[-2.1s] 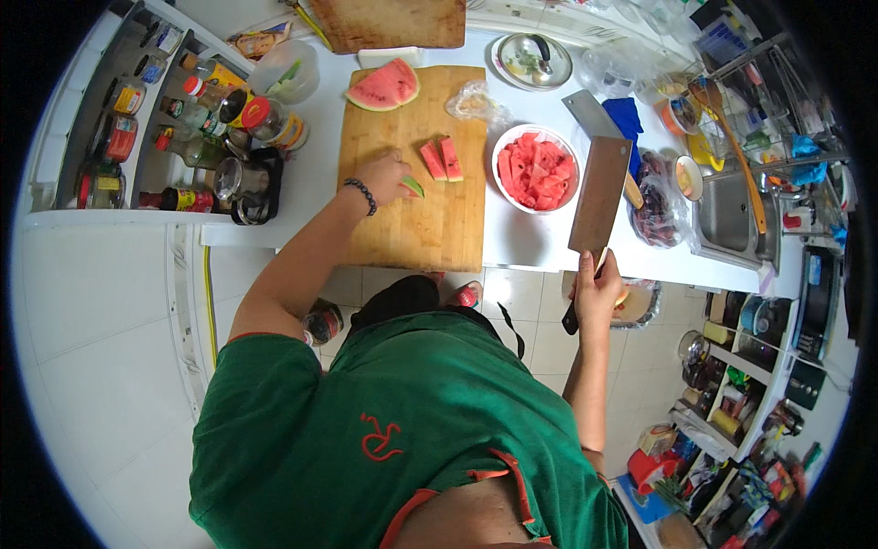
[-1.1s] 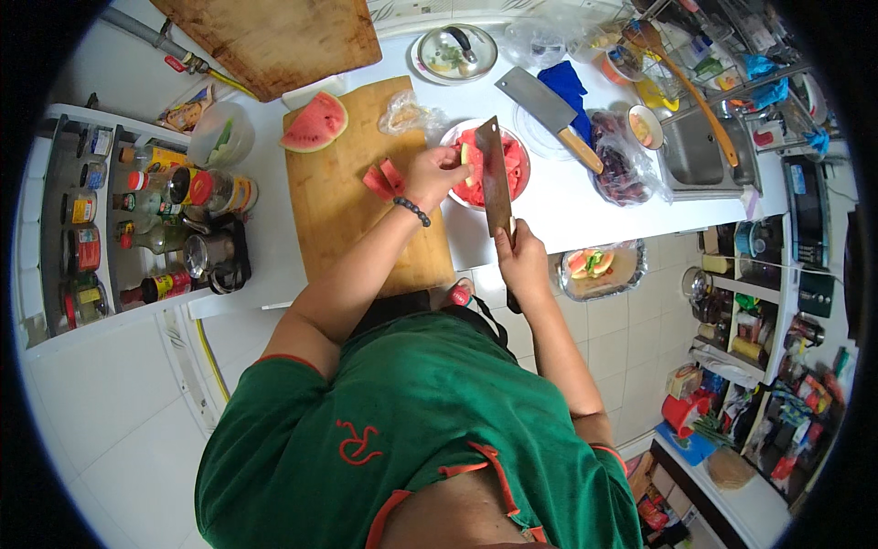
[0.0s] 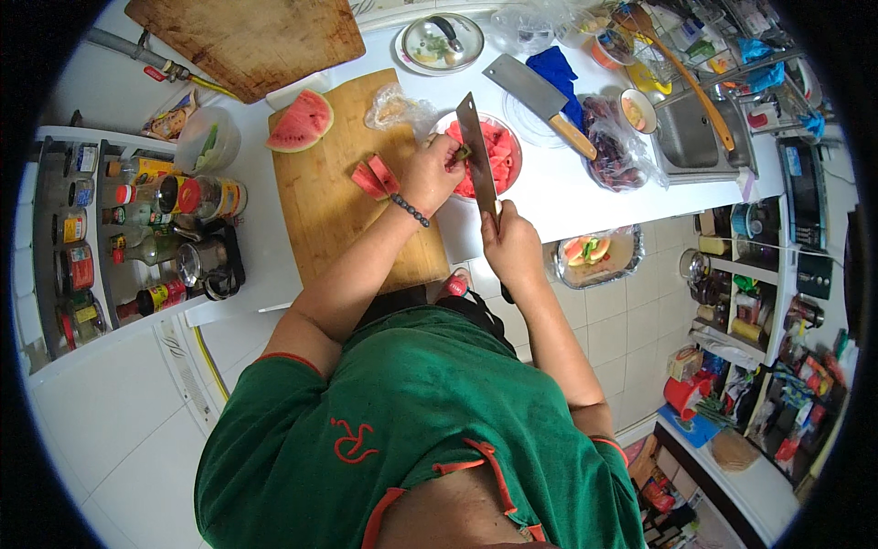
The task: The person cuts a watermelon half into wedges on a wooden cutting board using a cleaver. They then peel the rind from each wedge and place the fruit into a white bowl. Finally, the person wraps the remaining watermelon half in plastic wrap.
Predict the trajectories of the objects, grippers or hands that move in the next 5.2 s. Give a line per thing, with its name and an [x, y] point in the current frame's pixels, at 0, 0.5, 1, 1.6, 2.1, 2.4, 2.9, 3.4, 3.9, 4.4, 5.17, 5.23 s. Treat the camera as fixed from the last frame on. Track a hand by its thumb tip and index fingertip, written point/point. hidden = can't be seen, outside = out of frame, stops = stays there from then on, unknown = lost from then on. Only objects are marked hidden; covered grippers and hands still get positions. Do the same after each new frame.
black-handled cleaver: [480, 173] [489, 169] [471, 176] [497, 171] [622, 210] [591, 201] [535, 171] [514, 167] [501, 166] [504, 172] [494, 174] [494, 173]
small watermelon wedge: [460, 151] [447, 151] [450, 154] [442, 151] [576, 249] hidden hidden hidden hidden hidden hidden hidden
small watermelon wedge: [368, 181] [368, 181] [368, 181] [368, 181] [368, 181] [368, 181] [368, 181] [352, 198] [442, 140] [456, 135] stops
left hand: [461, 161]/[457, 149] [445, 156]/[442, 146] [448, 162]/[442, 153] [441, 155]/[438, 144] [578, 259]/[566, 234] [490, 232]/[494, 216] [360, 181]/[364, 161] [344, 212]/[337, 204] [435, 145]/[428, 129] [452, 137]/[448, 121] stops
right hand: [485, 215]/[499, 221] [495, 216]/[505, 219] [484, 223]/[499, 226] [503, 216]/[517, 223] [602, 256]/[603, 271] [583, 245]/[583, 258] [535, 218]/[544, 228] [515, 208]/[521, 216] [509, 220]/[516, 220] [505, 212]/[507, 222] stops

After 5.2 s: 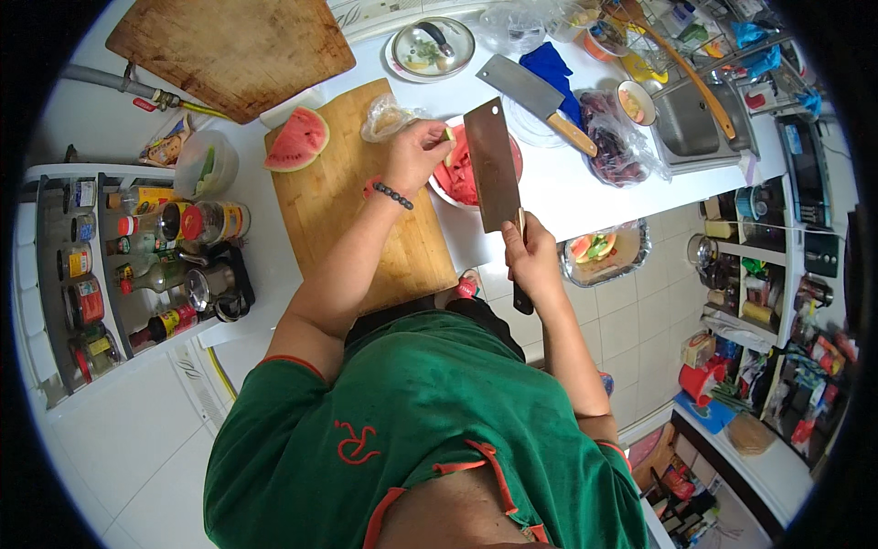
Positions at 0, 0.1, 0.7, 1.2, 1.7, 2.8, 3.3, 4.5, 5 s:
black-handled cleaver: [495, 181] [494, 180] [511, 193] [505, 198] [532, 198] [573, 190] [518, 180] [504, 185] [486, 190]
small watermelon wedge: [456, 145] [456, 146] [462, 140] [476, 144] [459, 149] hidden hidden hidden hidden
small watermelon wedge: [370, 187] [370, 187] [370, 187] [370, 187] [370, 187] [370, 187] [383, 174] [451, 148] [459, 150]
left hand: [453, 144]/[447, 129] [453, 144]/[447, 129] [445, 137]/[442, 127] [465, 150]/[461, 138] [448, 145]/[442, 133] [401, 209]/[382, 193] [378, 185]/[370, 174] [448, 146]/[439, 132] [460, 150]/[451, 136]
right hand: [504, 223]/[505, 230] [504, 224]/[509, 229] [531, 216]/[523, 234] [525, 219]/[513, 238] [535, 234]/[534, 246] [579, 227]/[572, 239] [524, 211]/[524, 222] [510, 218]/[506, 227] [495, 225]/[499, 235]

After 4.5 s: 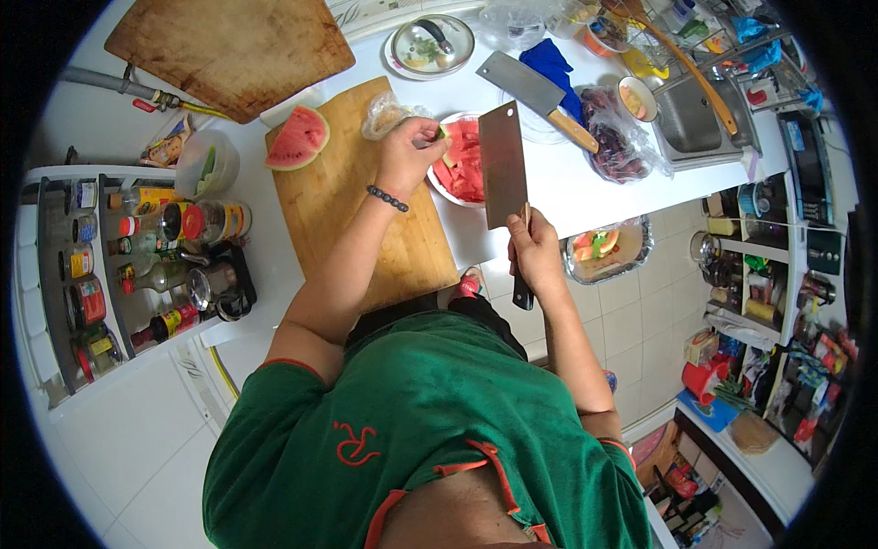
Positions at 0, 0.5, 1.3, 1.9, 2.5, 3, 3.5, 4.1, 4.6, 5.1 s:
black-handled cleaver: [505, 181] [488, 187] [508, 189] [497, 178] [492, 184] [492, 185] [501, 178] [610, 210] [569, 222] [510, 191]
small watermelon wedge: [451, 144] [461, 147] [461, 145] [468, 150] [472, 145] [458, 146] [453, 141] [541, 227] hidden hidden
left hand: [448, 142]/[439, 129] [461, 147]/[452, 133] [440, 141]/[437, 127] [464, 149]/[455, 136] [462, 151]/[456, 137] [444, 145]/[439, 133] [433, 139]/[426, 127] [507, 220]/[507, 205] [510, 240]/[509, 227] [399, 201]/[398, 193]
right hand: [511, 214]/[507, 223] [497, 221]/[501, 232] [519, 224]/[514, 239] [506, 230]/[513, 233] [498, 231]/[513, 234] [500, 235]/[516, 236] [508, 232]/[523, 235] [598, 263]/[601, 268] [573, 270]/[580, 274] [525, 227]/[537, 234]

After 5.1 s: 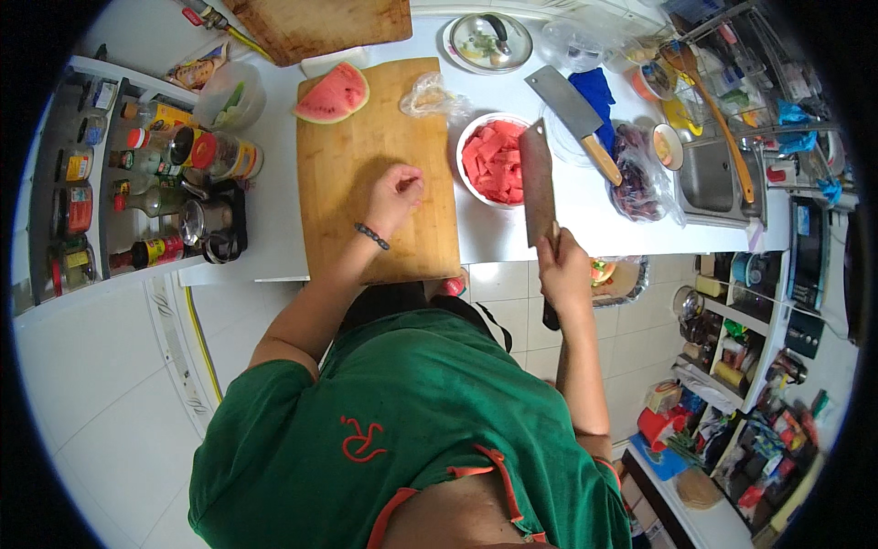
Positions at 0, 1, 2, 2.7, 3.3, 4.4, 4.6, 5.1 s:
black-handled cleaver: [539, 199] [571, 216] [426, 137] [403, 138] stops
clear plastic wrap: [434, 97] [439, 98] [353, 201] [388, 186] [346, 131] [358, 106] [353, 94] [348, 102]
left hand: [419, 182]/[419, 174] [442, 117]/[450, 97] [341, 201]/[353, 189] [353, 191]/[366, 186] [266, 143]/[298, 124] [304, 111]/[323, 111] [294, 97]/[312, 92] [298, 109]/[311, 114]
right hand: [541, 237]/[549, 248] [567, 255]/[570, 261] [430, 186]/[427, 155] [397, 184]/[388, 176] [423, 95]/[399, 81] [409, 60]/[390, 66] [413, 47]/[391, 51] [404, 59]/[381, 70]

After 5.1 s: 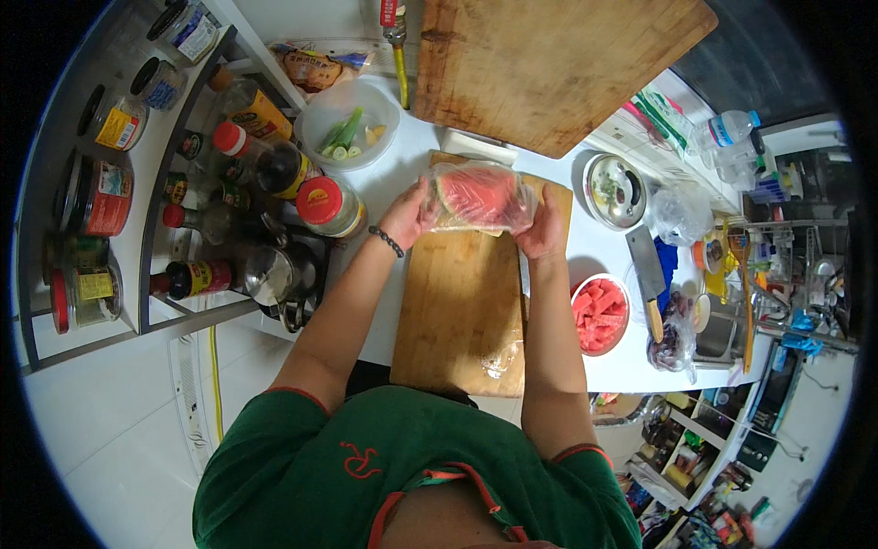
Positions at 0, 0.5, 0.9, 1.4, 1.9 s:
left hand: [421, 178]/[433, 190] [447, 208]/[444, 217] [460, 222]/[457, 207] [459, 214]/[457, 200] [451, 217]/[441, 200]
right hand: [548, 181]/[522, 181] [508, 228]/[504, 220] [503, 237]/[500, 224] [511, 221]/[503, 219] [509, 227]/[514, 221]

